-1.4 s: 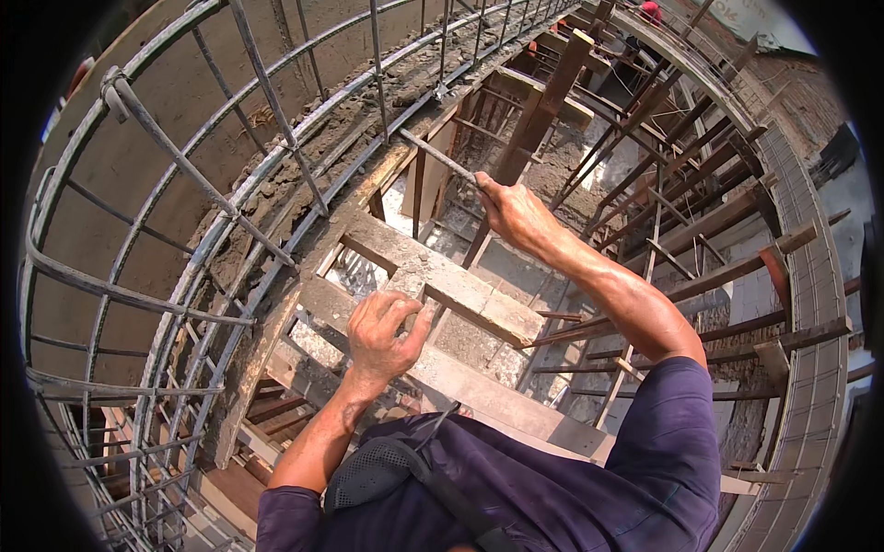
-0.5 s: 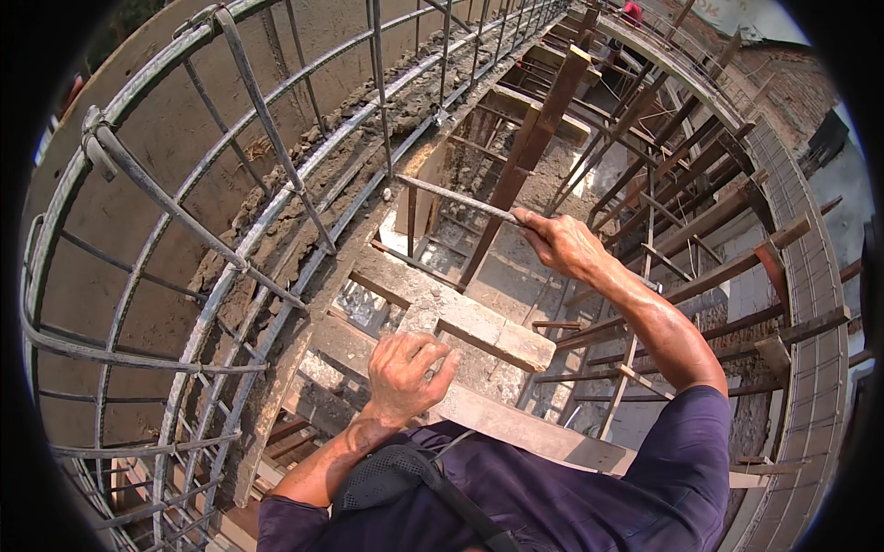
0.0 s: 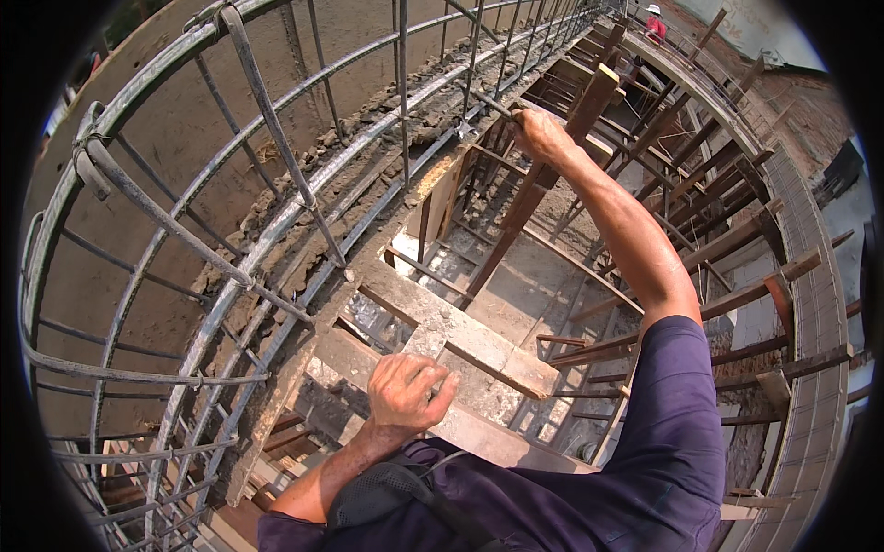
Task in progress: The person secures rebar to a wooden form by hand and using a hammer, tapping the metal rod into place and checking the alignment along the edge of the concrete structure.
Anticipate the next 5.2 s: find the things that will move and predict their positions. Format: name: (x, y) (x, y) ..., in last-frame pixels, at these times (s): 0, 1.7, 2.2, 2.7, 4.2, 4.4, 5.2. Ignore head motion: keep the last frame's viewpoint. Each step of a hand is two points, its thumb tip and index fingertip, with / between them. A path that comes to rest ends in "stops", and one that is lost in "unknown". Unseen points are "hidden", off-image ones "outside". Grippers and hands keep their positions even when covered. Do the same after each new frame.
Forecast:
steel rebar chisel rod: (503, 110) (501, 114) (523, 109) (540, 166) (541, 132) (536, 135) (508, 209)
left hand: (452, 379)/(443, 376) (449, 383)/(440, 383) (442, 385)/(434, 386) (446, 381)/(439, 382) (436, 387)/(428, 394) stops
right hand: (517, 128)/(518, 124) (520, 126)/(519, 121) (528, 126)/(531, 127) (554, 188)/(555, 183) (551, 150)/(551, 152) (539, 155)/(539, 159) (541, 228)/(538, 215)

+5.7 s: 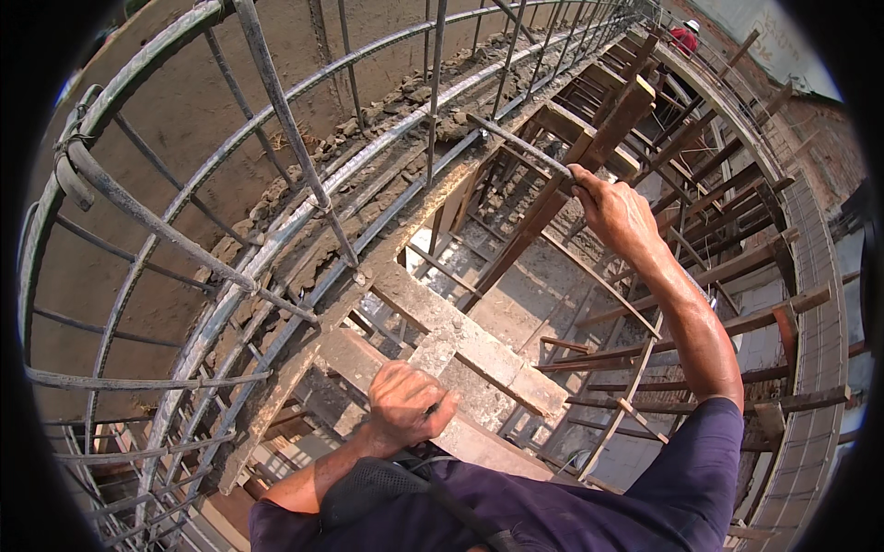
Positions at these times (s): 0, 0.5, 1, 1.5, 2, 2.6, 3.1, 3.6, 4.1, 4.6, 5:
steel rebar chisel rod: (546, 159) (525, 139) (498, 170) (480, 190) (494, 197) (475, 194) (507, 240) (513, 225) (520, 246) (485, 290) (482, 312)
right hand: (581, 194)/(577, 172) (554, 166)/(549, 150) (527, 193)/(523, 178) (516, 212)/(509, 187) (528, 220)/(521, 195) (517, 224)/(507, 200) (536, 276)/(533, 251) (539, 259)/(537, 239) (549, 271)/(548, 248) (528, 323)/(526, 297) (522, 347)/(517, 322)

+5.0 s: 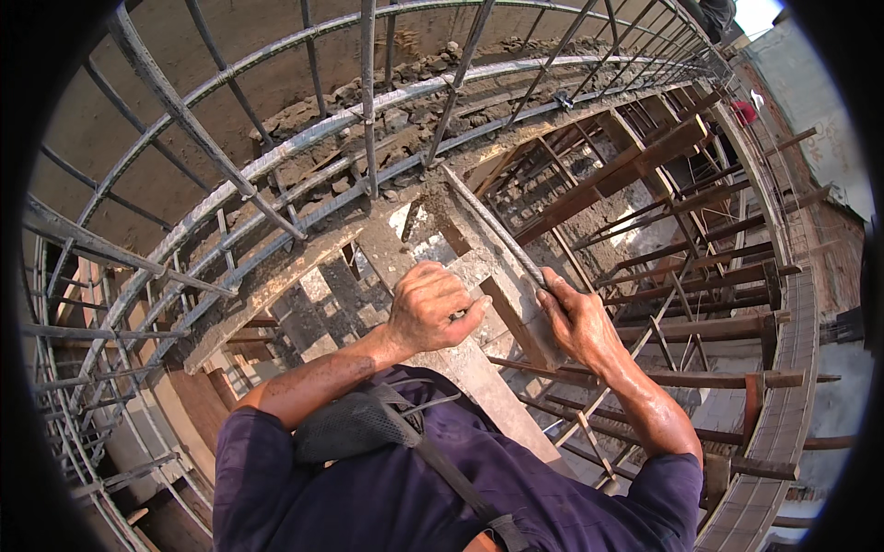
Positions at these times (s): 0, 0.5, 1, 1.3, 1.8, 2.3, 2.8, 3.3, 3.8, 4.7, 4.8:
steel rebar chisel rod: (519, 254) (506, 280) (514, 241) (520, 241) (490, 253) (442, 244) (541, 147) (537, 155) (497, 173) (559, 230) (560, 249)
left hand: (481, 302)/(462, 310) (490, 301)/(471, 308) (491, 299)/(470, 309) (488, 300)/(464, 312) (491, 324)/(474, 306) (491, 314)/(478, 297) (490, 309)/(480, 301) (481, 309)/(475, 304) (484, 309)/(477, 302) (491, 307)/(487, 299) (494, 312)/(490, 302)
right hand: (547, 296)/(546, 274) (537, 309)/(537, 285) (530, 288)/(535, 265) (542, 283)/(547, 262) (510, 306)/(511, 279) (509, 334)/(508, 298) (555, 189)/(562, 173) (548, 191)/(552, 175) (533, 215)/(533, 189) (571, 275)/(578, 256) (567, 295)/(573, 283)

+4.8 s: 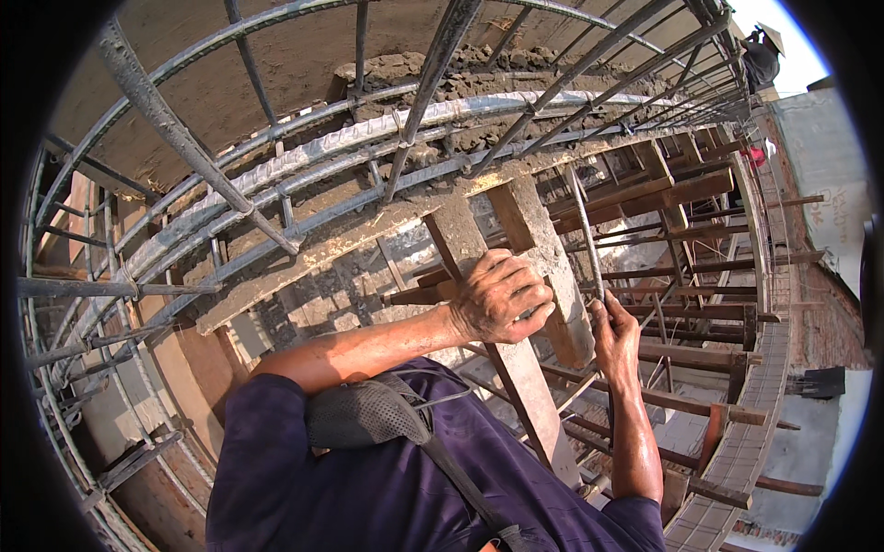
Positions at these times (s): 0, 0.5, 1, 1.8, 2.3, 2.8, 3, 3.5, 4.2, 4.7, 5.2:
steel rebar chisel rod: (594, 259) (551, 246) (504, 261) (489, 300) (456, 263) (477, 306) (481, 306) (457, 309) (480, 310) (497, 304) (522, 291)
left hand: (540, 308)/(543, 299) (548, 318)/(546, 304) (578, 404)/(590, 405) (577, 489)/(592, 493) (605, 467)/(621, 467) (604, 485)/(623, 484) (597, 477)/(619, 475) (586, 480)/(614, 480) (590, 514)/(617, 513) (582, 525)/(609, 520) (586, 525)/(613, 517)
right hand: (595, 302)/(599, 291) (555, 292)/(561, 276) (517, 323)/(525, 307) (484, 341)/(494, 317) (467, 313)/(482, 289) (494, 360)/(502, 327) (497, 356)/(505, 321) (486, 359)/(492, 319) (499, 351)/(503, 330) (494, 348)/(495, 324) (501, 336)/(505, 312)

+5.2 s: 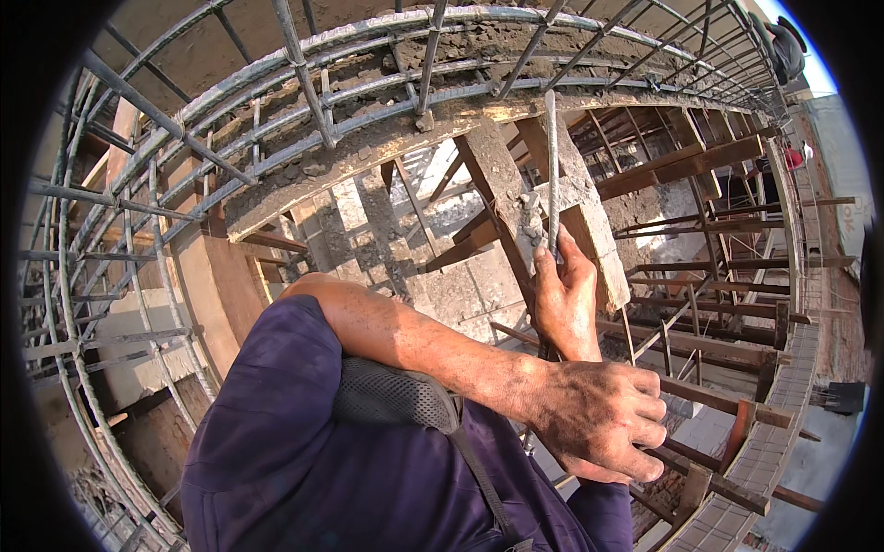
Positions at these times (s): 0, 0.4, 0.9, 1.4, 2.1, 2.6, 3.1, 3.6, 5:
steel rebar chisel rod: (554, 221) (522, 239) (538, 244) (499, 260) (339, 250) (313, 239) (422, 233) (523, 191) (467, 189)
left hand: (615, 477)/(647, 467) (613, 488)/(647, 481) (615, 479)/(644, 473) (614, 470)/(648, 462) (623, 460)/(654, 454) (631, 452)/(661, 440) (618, 442)/(648, 431) (616, 441)/(640, 434) (620, 456)/(645, 450)
right hand: (532, 263)/(537, 244) (522, 279)/(531, 251) (518, 293)/(519, 265) (503, 313)/(513, 272) (371, 272)/(378, 249) (333, 260)/(344, 238) (452, 260)/(454, 244) (516, 232)/(518, 231) (466, 216)/(475, 217)

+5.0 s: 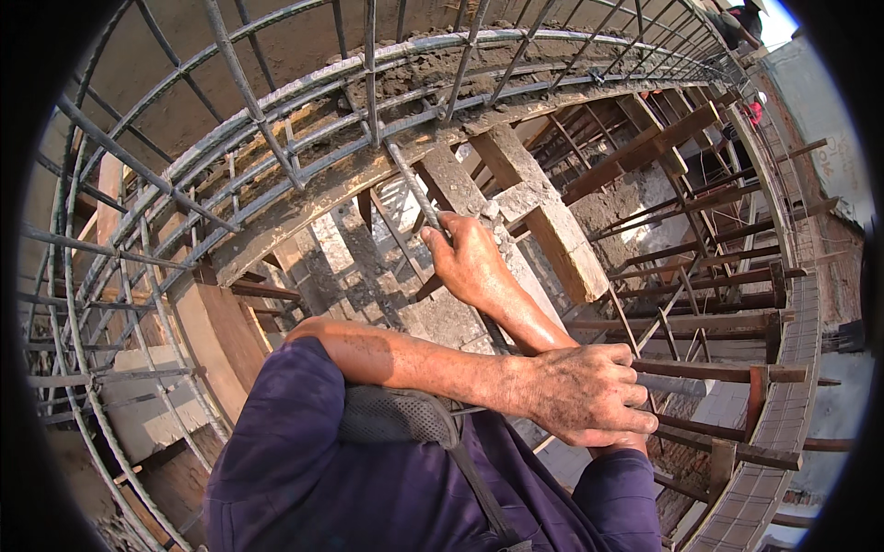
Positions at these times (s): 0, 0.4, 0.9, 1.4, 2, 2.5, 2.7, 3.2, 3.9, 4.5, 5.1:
steel rebar chisel rod: (428, 211) (612, 209) (475, 262) (537, 243) (612, 346) (604, 343) (578, 270) (608, 218) (613, 226) (617, 188) (599, 212)
wooden-handled hammer: hidden (615, 456) (615, 456) (615, 456) (615, 456) (610, 459) (624, 443) (636, 430) (703, 423) (729, 450) (738, 434)
left hand: (620, 436)/(644, 425) (593, 404)/(619, 390) (597, 438)/(623, 434) (591, 418)/(622, 411) (574, 403)/(600, 318) (587, 363)/(592, 316) (601, 347)/(579, 299) (633, 180)/(576, 190) (634, 169)/(581, 203) (620, 128)/(573, 166) (612, 159)/(567, 188)
right hand: (431, 235)/(441, 236) (596, 224)/(592, 239) (495, 287)/(499, 275) (542, 278)/(543, 286) (549, 361)/(564, 354) (598, 479)/(621, 470) (617, 466)/(621, 470) (636, 431)/(627, 431) (714, 423)/(694, 408) (751, 449)/(729, 428) (757, 434)/(731, 430)

